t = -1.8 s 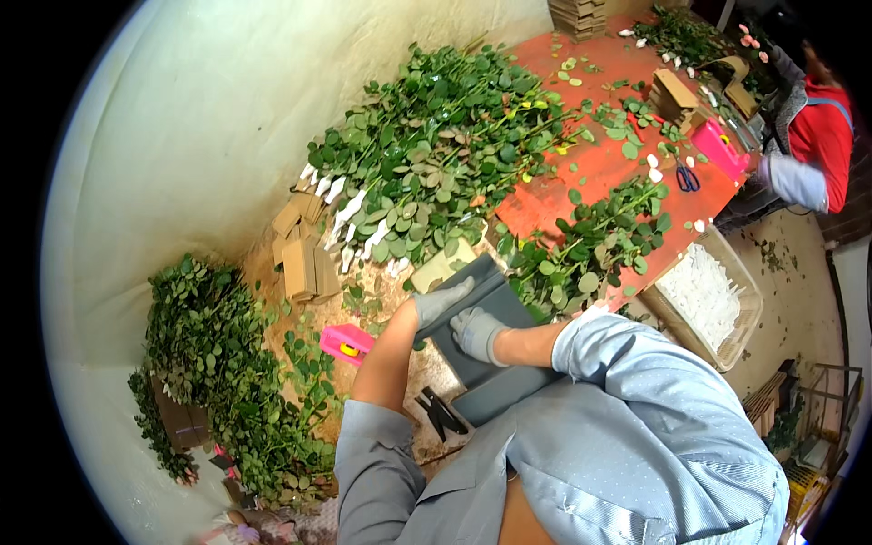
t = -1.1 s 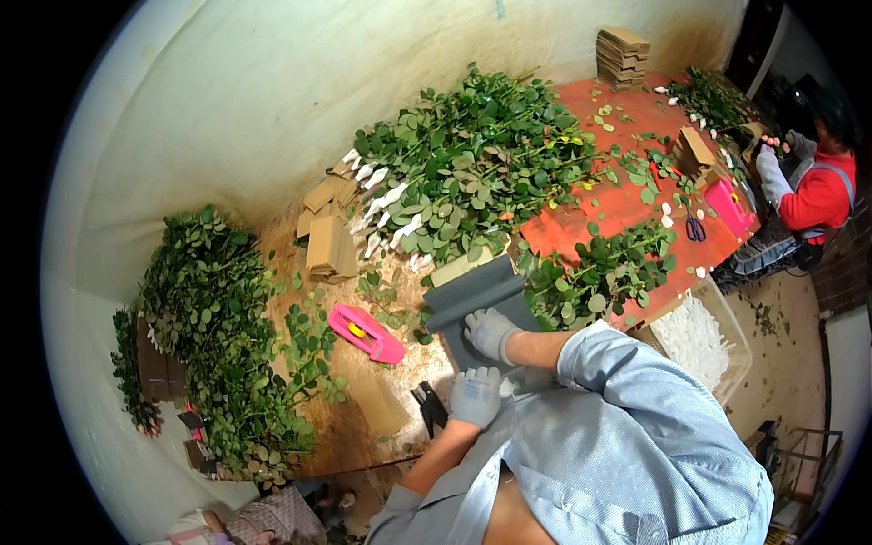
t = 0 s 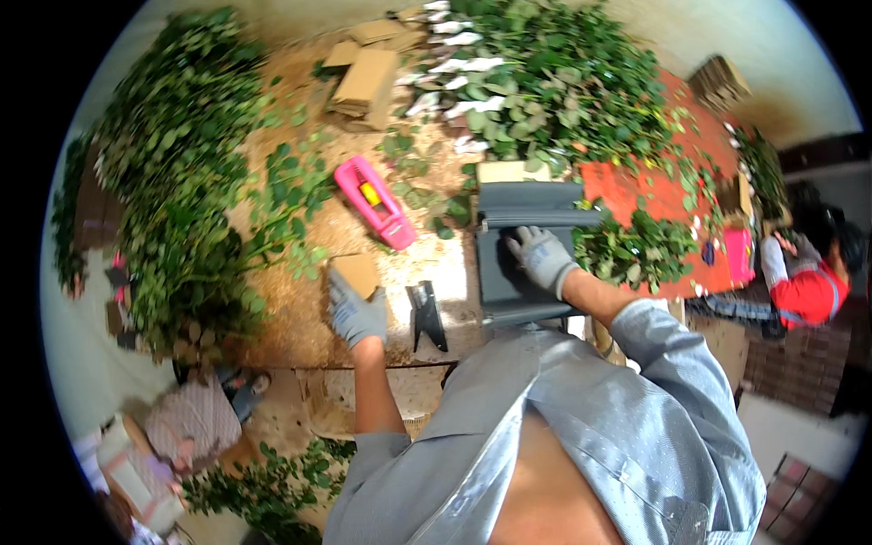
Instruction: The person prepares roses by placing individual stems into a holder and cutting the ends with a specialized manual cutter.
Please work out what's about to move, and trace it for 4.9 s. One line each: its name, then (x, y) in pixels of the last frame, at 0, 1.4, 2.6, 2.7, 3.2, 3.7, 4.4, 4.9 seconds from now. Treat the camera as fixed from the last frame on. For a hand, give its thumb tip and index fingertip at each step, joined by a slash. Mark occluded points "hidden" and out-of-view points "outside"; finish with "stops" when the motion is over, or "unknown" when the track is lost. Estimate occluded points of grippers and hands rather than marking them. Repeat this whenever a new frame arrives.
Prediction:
small brown cardboard piece: (354, 277) (510, 265) stops
leafy long-stemmed rose: hidden hidden hidden (562, 111) (612, 76) (629, 148) (637, 148) (629, 151)
white mesh bud sleeve: hidden hidden hidden hidden (477, 58) (522, 167) (529, 150) (490, 168)
left hand: (380, 290)/(327, 269) (509, 285)/(489, 270) (512, 323)/(505, 305) (516, 325)/(507, 304) (512, 320)/(502, 306) (519, 321)/(504, 304) (516, 326)/(502, 291) (514, 324)/(501, 295)
right hand: (521, 255)/(514, 244) (510, 254)/(521, 263) (557, 104)/(555, 87) (553, 111)/(552, 102) (610, 79)/(610, 59) (626, 153)/(618, 142) (637, 151)/(630, 139) (619, 156)/(618, 137)

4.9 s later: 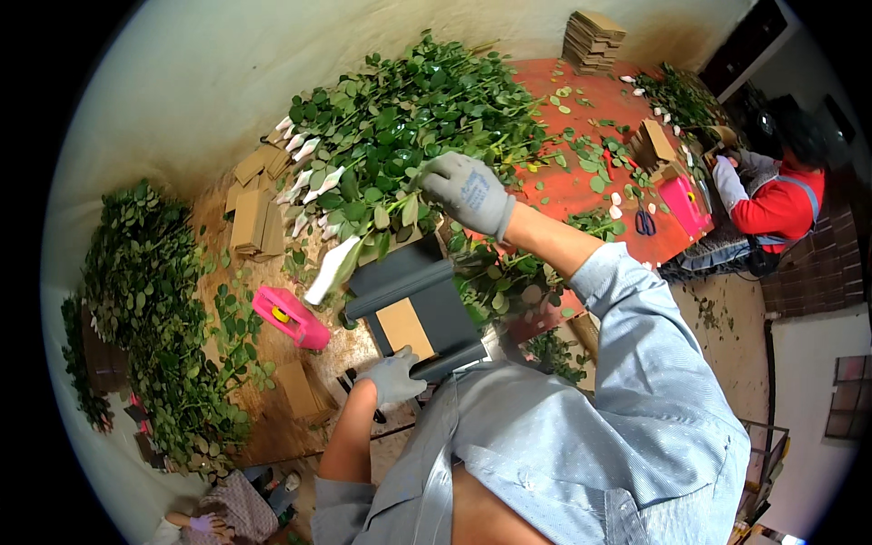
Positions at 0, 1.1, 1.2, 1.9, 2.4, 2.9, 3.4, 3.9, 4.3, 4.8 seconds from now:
leafy long-stemmed rose: (443, 188) (467, 108) (471, 132) (463, 306) (455, 304) (438, 338) (438, 339) (438, 340) (449, 319) (447, 330)
white mesh bud sleeve: (331, 270) (358, 137) (377, 198) (382, 274) (387, 327) (405, 363) (386, 373) (339, 343) stops
left hand: (422, 386)/(414, 361) (415, 387)/(408, 358) (417, 387)/(410, 358) (426, 386)/(416, 368) (430, 384)/(420, 366) (401, 369)/(397, 363) (372, 379)/(365, 379) (425, 395)/(419, 367) (412, 395)/(420, 371) (409, 393)/(418, 370)
right hand: (438, 198)/(422, 184) (465, 124)/(454, 112) (467, 139)/(464, 133) (480, 311)/(474, 304) (419, 333)/(407, 318) (426, 357)/(407, 347) (425, 350)/(408, 346) (418, 360)/(413, 359) (369, 259)/(357, 249) (412, 204)/(411, 200)

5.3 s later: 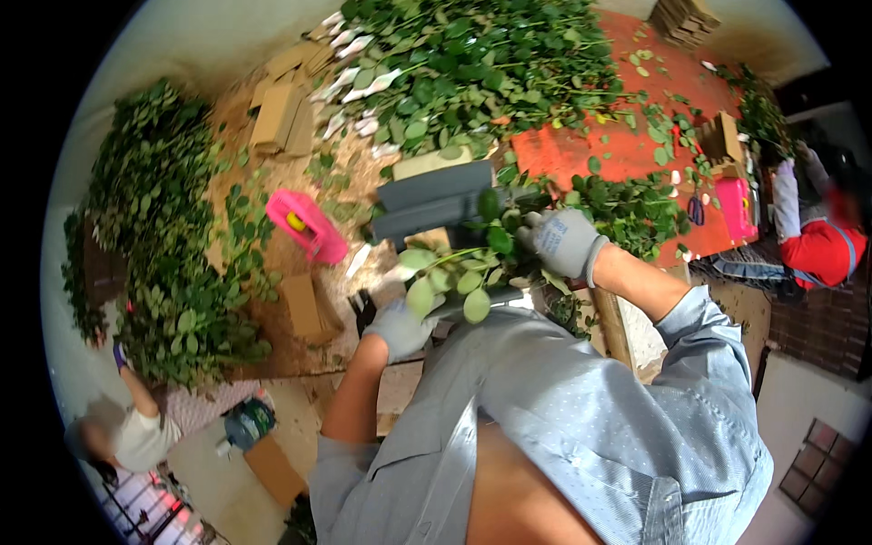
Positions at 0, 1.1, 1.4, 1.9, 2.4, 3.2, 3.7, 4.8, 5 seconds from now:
leafy long-stemmed rose: hidden (448, 289) (448, 289) (448, 289) (448, 289) (443, 291) (443, 291) (481, 276) (480, 274)
leafy long-stemmed rose: (529, 243) (505, 255) (505, 255) (504, 256) (502, 258) (504, 256) (504, 256) (473, 278) (472, 279)
white mesh bud sleeve: (392, 277) (422, 285) (426, 287) (413, 288) (380, 268) stops
left hand: (434, 319)/(435, 305) (414, 292)/(411, 281) (413, 291)/(408, 290) (391, 296)/(388, 295) (403, 298)/(402, 278) (412, 306)/(409, 276) (408, 303)/(407, 282) (437, 331)/(439, 296) (436, 335)/(438, 297)
right hand: (544, 251)/(534, 237) (446, 282)/(434, 273) (450, 281)/(434, 271) (445, 281)/(428, 269) (441, 283)/(434, 274) (445, 287)/(437, 274) (442, 291)/(437, 281) (471, 88)/(470, 71) (473, 90)/(471, 73)

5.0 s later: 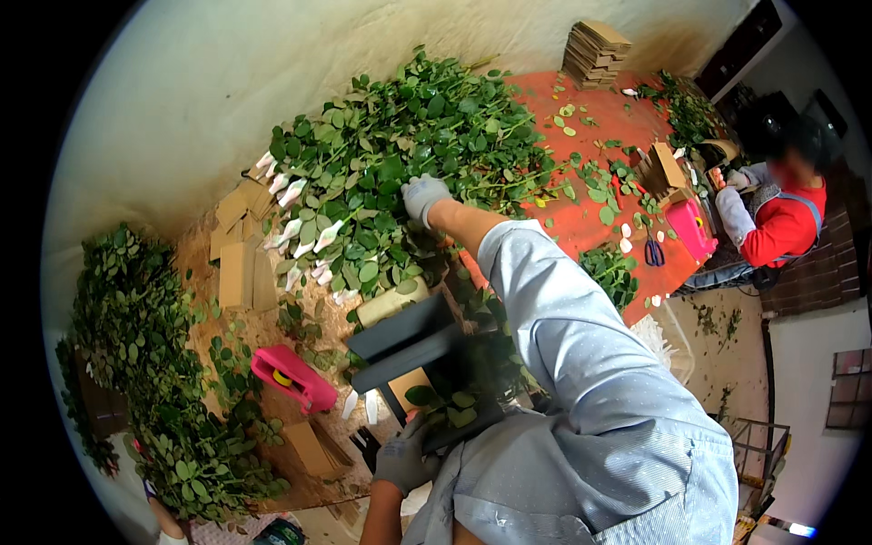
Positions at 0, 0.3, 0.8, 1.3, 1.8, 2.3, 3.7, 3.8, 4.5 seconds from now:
leafy long-stemmed rose: (461, 414) (460, 414) (460, 416) (465, 417) (463, 414) (462, 412) (475, 394) (476, 391) (463, 404)
leafy long-stemmed rose: (456, 399) (456, 399) (458, 394) (461, 388) (460, 387) (459, 387) (471, 369) (472, 366) hidden
leafy long-stemmed rose: (425, 193) (421, 185) (409, 118) (431, 171) (411, 162) (404, 152) (392, 162) (382, 154) (492, 320)
white mesh bud sleeve: hidden hidden (294, 283) (313, 295) (266, 280) (234, 263) (283, 288) (286, 292) (369, 356)
left hand: (437, 456)/(430, 422) (432, 454)/(431, 422) (439, 450)/(434, 421) stops
right hand: (414, 210)/(409, 191) (411, 195)/(414, 193) (394, 129)/(380, 116) (458, 171)/(419, 146) (448, 155)/(425, 135) (445, 142)/(433, 125) (443, 124)/(431, 117) (437, 108)/(426, 103) (572, 317)/(564, 297)

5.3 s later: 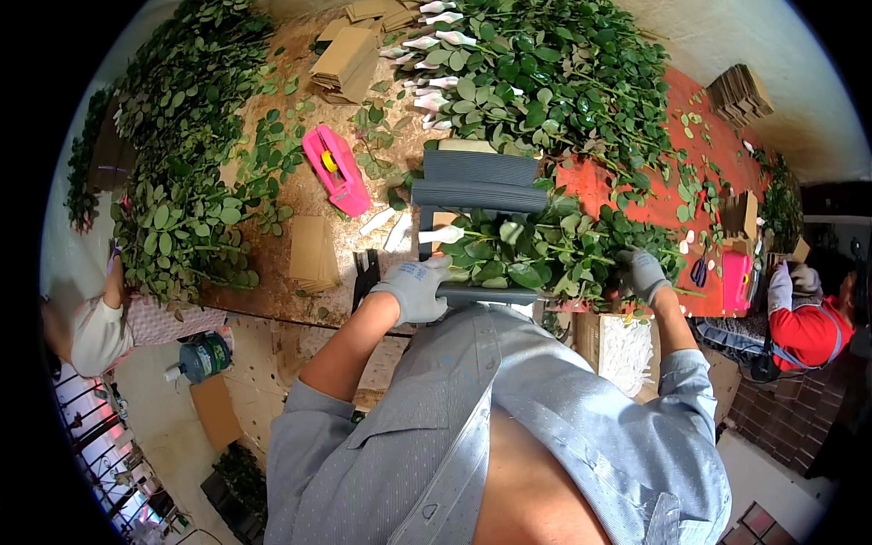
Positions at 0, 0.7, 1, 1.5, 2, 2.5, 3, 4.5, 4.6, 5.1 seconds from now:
leafy long-stemmed rose: (488, 279) (472, 283) (471, 284) (471, 284) (466, 284) hidden hidden hidden hidden hidden
leafy long-stemmed rose: (559, 249) (547, 258) (544, 261) (543, 262) (556, 255) (536, 265) (533, 266) (531, 259) stops
leafy long-stemmed rose: hidden hidden hidden hidden hidden hidden hidden (585, 57) (594, 36) (591, 47)
white mesh bud sleeve: (440, 236) (430, 247) (430, 251) (380, 240) (395, 243) stops
white mesh bud sleeve: hidden hidden hidden hidden hidden hidden hidden (450, 8) outside hidden
left hand: (440, 303)/(447, 273) (444, 311)/(454, 274) (431, 259)/(430, 234) (381, 247)/(374, 237) (443, 315)/(447, 265) (437, 313)/(447, 261) (432, 312)/(445, 266) (434, 307)/(444, 264) (436, 307)/(442, 265) (442, 307)/(443, 265)
right hand: (622, 273)/(620, 257) (459, 250)/(449, 239) (461, 252)/(441, 235) (458, 249)/(446, 236) (460, 260)/(444, 243) (531, 65)/(534, 53) (532, 136)/(530, 129) (563, 50)/(561, 41) (574, 39)/(570, 22) (591, 59)/(583, 30)

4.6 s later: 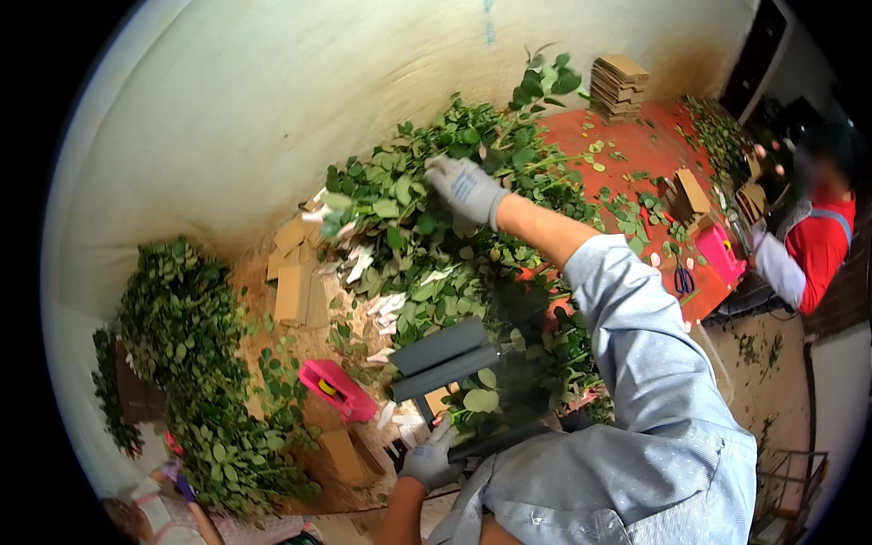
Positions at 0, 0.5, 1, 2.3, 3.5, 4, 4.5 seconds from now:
leafy long-stemmed rose: (526, 383) (530, 381) (533, 382) (537, 375) (528, 395) (514, 402) (514, 402)
leafy long-stemmed rose: (456, 174) (462, 184) (442, 168) (448, 243) (530, 361) (528, 367) (525, 366)
white mesh bud sleeve: (317, 214) hidden hidden (329, 319) (431, 408) (436, 406) (407, 424)
left hand: (463, 463)/(454, 429) (467, 462)/(454, 428) (467, 463)/(456, 430) (469, 458)/(455, 427) (472, 461)/(455, 427) (424, 414)/(423, 407) (442, 442)/(444, 419)
right hand: (443, 190)/(431, 178) (469, 194)/(447, 172) (440, 176)/(432, 144) (473, 245)/(444, 233) (461, 397)/(447, 391) (457, 396)/(449, 390) (453, 402)/(449, 398)

